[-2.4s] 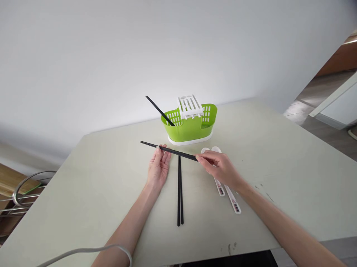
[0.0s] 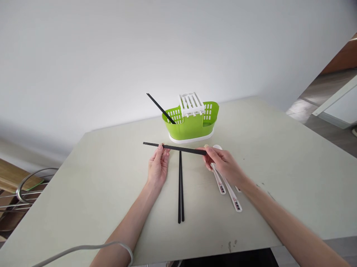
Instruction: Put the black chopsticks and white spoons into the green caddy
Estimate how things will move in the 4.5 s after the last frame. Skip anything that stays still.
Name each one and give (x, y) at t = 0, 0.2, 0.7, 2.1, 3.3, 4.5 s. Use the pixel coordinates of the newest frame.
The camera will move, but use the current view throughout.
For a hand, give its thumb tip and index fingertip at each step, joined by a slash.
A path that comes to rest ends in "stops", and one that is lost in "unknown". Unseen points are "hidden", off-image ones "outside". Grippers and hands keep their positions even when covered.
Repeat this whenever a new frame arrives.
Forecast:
pair of black chopsticks: (175, 148) (174, 148) (163, 143) (158, 106) (161, 110) (161, 110)
pair of black chopsticks: (181, 186) (181, 186) (181, 186) (181, 186) (181, 186) (176, 156)
left hand: (162, 146)/(161, 145) (161, 146)/(161, 145) (150, 140)/(151, 139) (158, 105)/(156, 108) (178, 153)/(171, 155) (173, 156)/(173, 157)
right hand: (206, 147)/(196, 155) (207, 147)/(197, 155) (218, 138)/(212, 147) (230, 133)/(225, 138) (226, 133)/(221, 140) (227, 134)/(223, 141)

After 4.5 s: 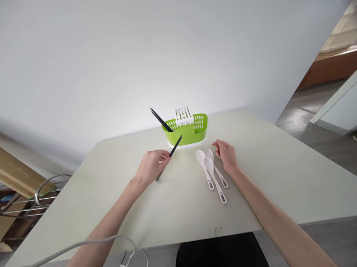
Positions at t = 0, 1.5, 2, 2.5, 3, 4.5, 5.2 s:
pair of black chopsticks: (170, 156) (174, 149) (172, 149) (171, 149) (174, 149) (150, 118) (159, 121)
left hand: (169, 158)/(170, 160) (168, 150)/(167, 148) (167, 150)/(166, 150) (170, 150)/(168, 151) (161, 150)/(163, 150) (144, 109)/(142, 113) (158, 117)/(155, 120)
right hand: (215, 140)/(212, 147) (195, 154)/(189, 154) (195, 152)/(188, 153) (195, 150)/(194, 152) (198, 149)/(197, 152) (205, 142)/(203, 148) (206, 141)/(203, 148)

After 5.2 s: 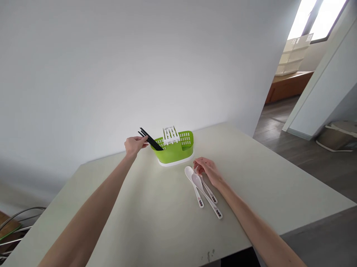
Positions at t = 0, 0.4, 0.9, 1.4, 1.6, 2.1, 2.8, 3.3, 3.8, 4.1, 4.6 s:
white plastic spoon: (208, 188) (208, 188) (208, 188) (208, 188) (208, 188) (208, 188) (204, 171) (191, 162) (137, 141) (139, 144) (145, 146)
left hand: (149, 137)/(146, 140) (151, 137)/(148, 141) (146, 152)/(149, 158) (149, 161)/(153, 167) (148, 162)/(152, 168) (151, 164)/(155, 170) (151, 164)/(156, 171) (152, 165)/(157, 171) stops
right hand: (196, 159)/(194, 165) (196, 159)/(195, 165) (197, 159)/(198, 163) (194, 165)/(195, 167) (194, 165)/(194, 168) (195, 166)/(195, 169) (205, 156)/(205, 156) (202, 151)/(203, 149) (160, 128)/(162, 127) (150, 133)/(151, 134) (150, 142)/(152, 144)

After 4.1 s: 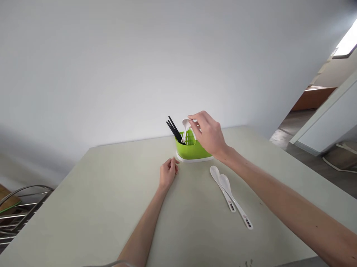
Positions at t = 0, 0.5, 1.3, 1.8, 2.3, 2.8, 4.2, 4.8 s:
white plastic spoon: (186, 130) (177, 134) (175, 137) stops
white plastic spoon: (235, 200) (235, 200) (235, 200) (235, 200) (235, 200) (233, 202) (190, 132) (180, 139)
right hand: (191, 121)/(188, 122) (180, 131)/(179, 134) (177, 140)/(174, 137) (190, 156)/(187, 156) (222, 173)/(219, 170) (226, 181)/(221, 178) (199, 122)/(196, 124) (185, 136)/(184, 138)

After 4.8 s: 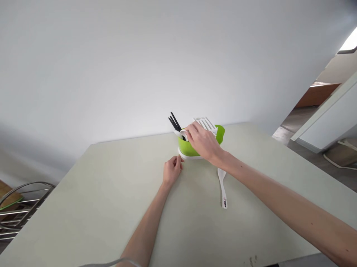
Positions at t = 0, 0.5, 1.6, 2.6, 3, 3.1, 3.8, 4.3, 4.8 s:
white plastic spoon: (222, 185) (222, 185) (221, 184) (207, 137) (201, 123) (200, 122) (190, 134) (188, 138) (187, 137)
right hand: (188, 131)/(187, 134) (186, 138)/(186, 139) (220, 167)/(221, 168) (220, 129)/(217, 128) (217, 115)/(212, 114) (214, 115)/(210, 114) (194, 133)/(192, 135) (193, 136)/(190, 139) (192, 136)/(189, 136)

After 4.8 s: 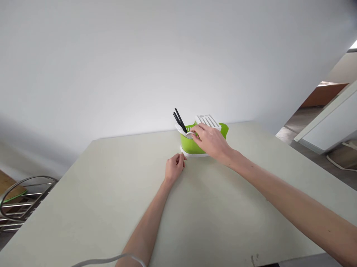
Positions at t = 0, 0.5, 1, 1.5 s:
right hand: (194, 134)/(191, 133) (189, 137)/(191, 134) (192, 144)/(190, 142) (203, 154)/(198, 152)

